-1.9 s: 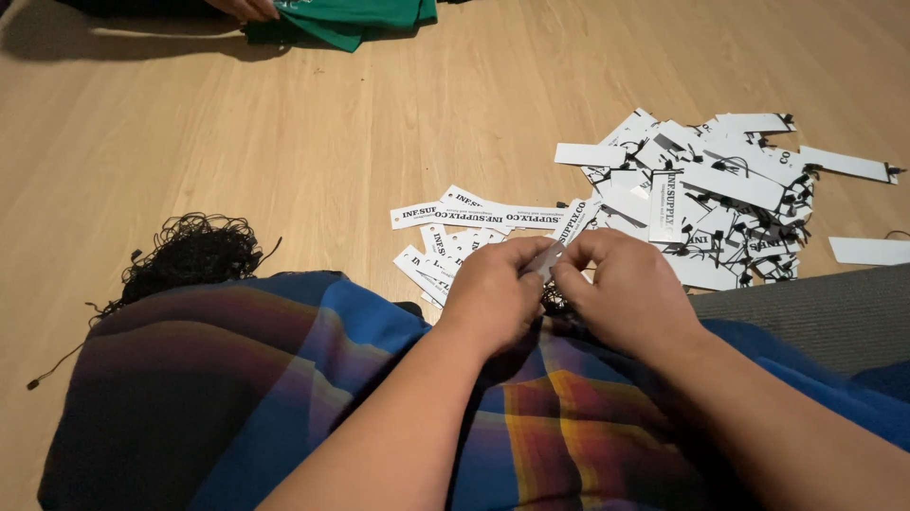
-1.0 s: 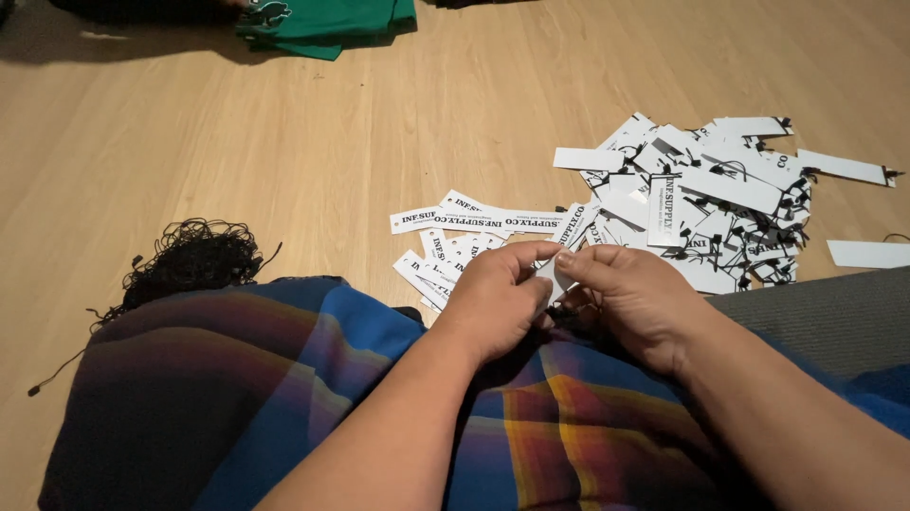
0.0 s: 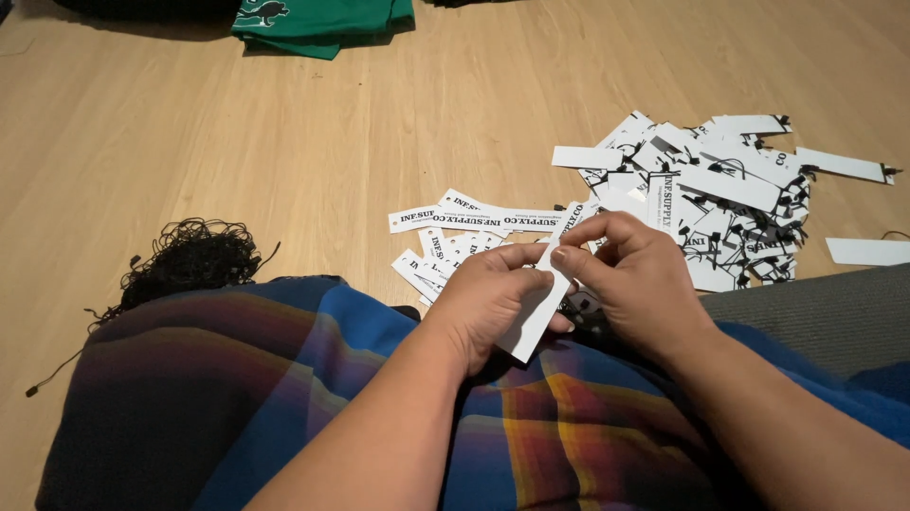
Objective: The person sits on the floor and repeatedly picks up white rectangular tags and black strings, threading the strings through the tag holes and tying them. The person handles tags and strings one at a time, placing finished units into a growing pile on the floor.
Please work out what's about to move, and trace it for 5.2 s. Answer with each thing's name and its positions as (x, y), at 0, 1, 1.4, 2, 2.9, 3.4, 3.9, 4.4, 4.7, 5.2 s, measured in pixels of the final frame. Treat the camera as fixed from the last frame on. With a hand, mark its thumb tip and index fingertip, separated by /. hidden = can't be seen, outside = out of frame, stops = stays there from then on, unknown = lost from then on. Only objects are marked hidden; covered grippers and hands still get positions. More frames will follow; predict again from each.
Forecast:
white printed tag: (536, 308) (529, 292) (501, 289) (516, 278) (525, 294) (544, 288) (543, 297) (535, 293) (532, 297) (548, 291)
black tag string: (566, 270) (561, 268) (508, 239) (530, 262) (550, 249) (563, 241) (560, 238) (563, 247) (562, 253) (572, 241)
left hand: (554, 280)/(560, 254) (533, 283)/(544, 260) (518, 246)/(508, 255) (529, 266)/(535, 268) (570, 252)/(536, 244) (557, 250)/(555, 241) (571, 249)/(567, 256) (586, 266)/(556, 249) (584, 261)/(548, 247) (557, 247)/(563, 239)
right hand: (558, 255)/(561, 246) (605, 225)/(594, 231) (640, 219)/(668, 235) (544, 273)/(539, 267) (545, 253)/(550, 260) (564, 238)/(569, 248) (558, 237)/(555, 249) (557, 260)/(559, 264) (557, 257)/(553, 263) (569, 250)/(569, 254)

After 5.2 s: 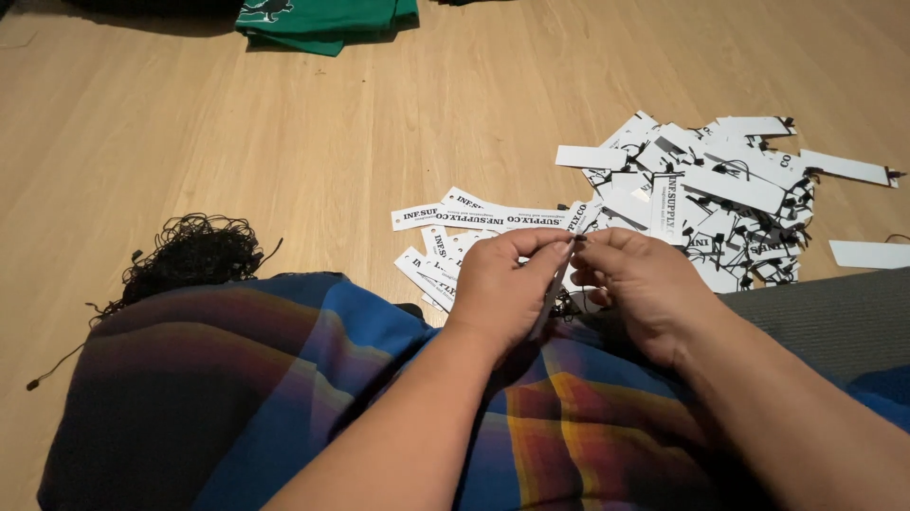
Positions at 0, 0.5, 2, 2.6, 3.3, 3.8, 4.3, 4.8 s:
white printed tag: (552, 290) (535, 265) (539, 285) (509, 270) (515, 252) (528, 265) (542, 279) (532, 275)
black tag string: (576, 240) (554, 236) (563, 235) (539, 240) (529, 242) (539, 271) (548, 270) (548, 258)
left hand: (561, 246)/(568, 237) (553, 230)/(542, 228) (550, 231)/(561, 254) (518, 240)/(521, 239) (527, 249)/(533, 255) (536, 284)/(529, 284) (547, 287)/(531, 293) (545, 251)/(540, 285)
right hand: (573, 249)/(573, 253) (563, 248)/(561, 254) (569, 246)/(567, 250) (551, 250)/(551, 258) (564, 261)/(562, 265) (535, 277)/(532, 280) (562, 263)/(560, 264) (557, 266)/(555, 271)

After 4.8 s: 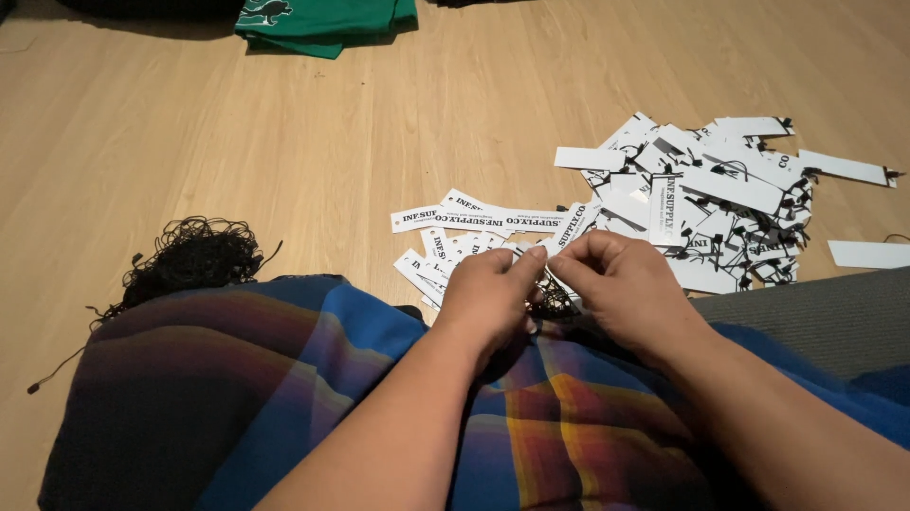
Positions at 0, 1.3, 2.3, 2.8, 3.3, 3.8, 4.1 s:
white printed tag: (530, 277) (728, 235) hidden hidden hidden hidden hidden
black tag string: hidden (543, 298) (517, 273) (604, 212) (580, 254) (556, 297) (561, 283)
left hand: (544, 253)/(539, 287) (515, 295)/(506, 302) (530, 303)/(540, 302) (460, 246)/(465, 249) (552, 287)/(557, 221) (526, 277)/(528, 252) (564, 297)/(564, 281)
right hand: (556, 268)/(554, 272) (558, 307)/(558, 302) (536, 251)/(515, 257) (619, 214)/(603, 226) (572, 266)/(564, 287) (564, 295)/(565, 303) (567, 264)/(557, 258)

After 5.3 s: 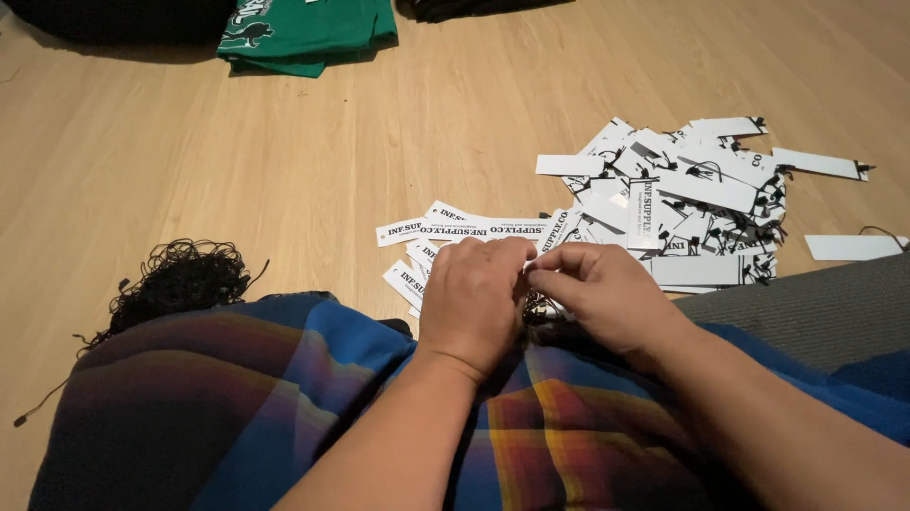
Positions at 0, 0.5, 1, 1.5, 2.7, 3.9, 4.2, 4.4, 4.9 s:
black tag string: (528, 273) (528, 316) (541, 333) (540, 306) (509, 301) (540, 314) hidden hidden hidden
white printed tag: hidden hidden hidden hidden (420, 274) (446, 258) (550, 259) (534, 281) (531, 277)
left hand: (532, 270)/(526, 268) (485, 327)/(441, 286) (441, 302)/(447, 310) (451, 307)/(440, 296) (481, 319)/(431, 270) (443, 291)/(425, 269) (530, 297)/(537, 254) (528, 290)/(539, 283) (536, 298)/(535, 278)
right hand: (532, 275)/(520, 273) (535, 310)/(543, 316) (545, 328)/(556, 338) (555, 298)/(561, 313) (518, 306)/(515, 299) (551, 306)/(549, 317) (556, 262)/(550, 270) (550, 271)/(547, 285) (551, 293)/(548, 309)

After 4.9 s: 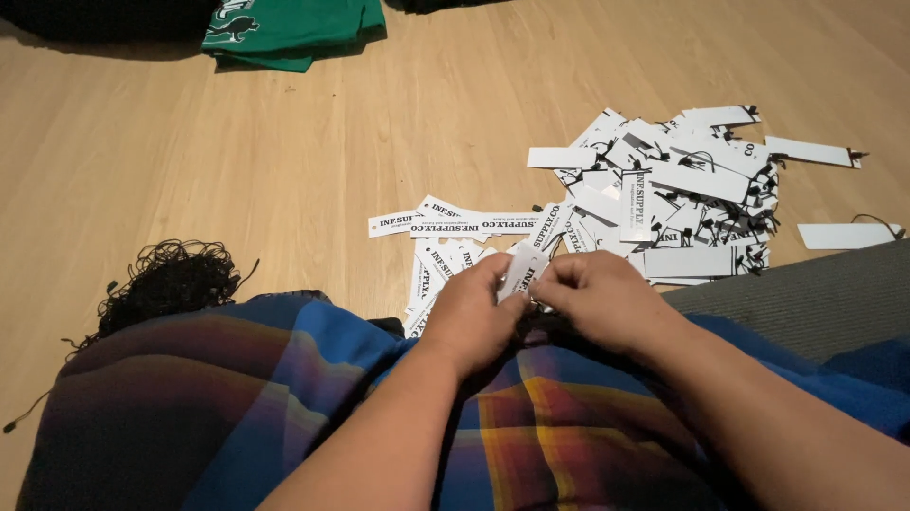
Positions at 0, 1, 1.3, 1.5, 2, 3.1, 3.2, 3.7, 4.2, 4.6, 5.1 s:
black tag string: hidden (526, 305) (526, 288) (526, 287) (533, 279) (530, 268) (530, 266) hidden hidden hidden hidden
white printed tag: (522, 274) (411, 240) (522, 273) (522, 281) (470, 248) (529, 275) (529, 273) (540, 263) (530, 299) (512, 314) (512, 318)
left hand: (527, 294)/(526, 274) (404, 230)/(405, 225) (505, 281)/(526, 261) (516, 287)/(534, 276) (470, 239)/(478, 227) (516, 270)/(539, 266) (516, 273)/(537, 265) (520, 288)/(539, 249) (540, 297)/(553, 283) (539, 298)/(550, 282) (539, 299)/(542, 286)
right hand: (542, 289)/(540, 306) (541, 287)/(537, 299) (535, 287)/(531, 301) (538, 284)/(534, 302) (547, 271)/(538, 285) (547, 270)/(544, 291) (548, 269)/(543, 288) (545, 272)/(538, 285) (539, 287)/(544, 297) (530, 295)/(532, 310) (534, 287)/(537, 282)

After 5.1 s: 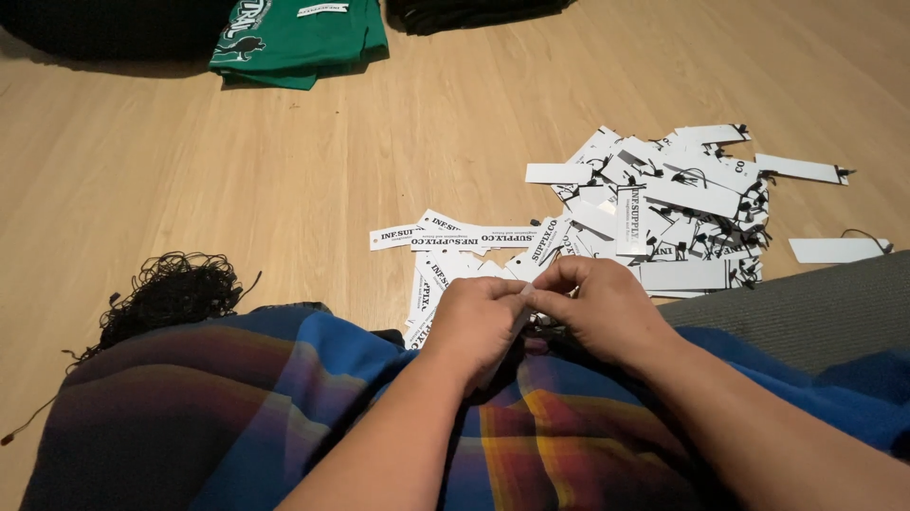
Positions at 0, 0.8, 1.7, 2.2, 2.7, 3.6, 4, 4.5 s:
black tag string: hidden hidden (559, 299) (547, 283) (538, 279) (518, 272) (535, 268) (521, 263)
white printed tag: (510, 328) (524, 317) (506, 342) (490, 323) (502, 336) (501, 319) (521, 322) (516, 315)
left hand: (537, 309)/(540, 297) (514, 295)/(527, 260) (557, 313)/(542, 333) (518, 273)/(518, 282) (538, 280)/(534, 291) (508, 261)/(526, 288) (537, 266)/(541, 287) (552, 269)/(539, 272)
right hand: (532, 297)/(535, 292) (531, 303)/(531, 309) (598, 243)/(588, 253) (631, 232)/(627, 242) (520, 272)/(503, 266) (527, 281)/(527, 278) (533, 273)/(535, 273) (528, 254)/(534, 275)

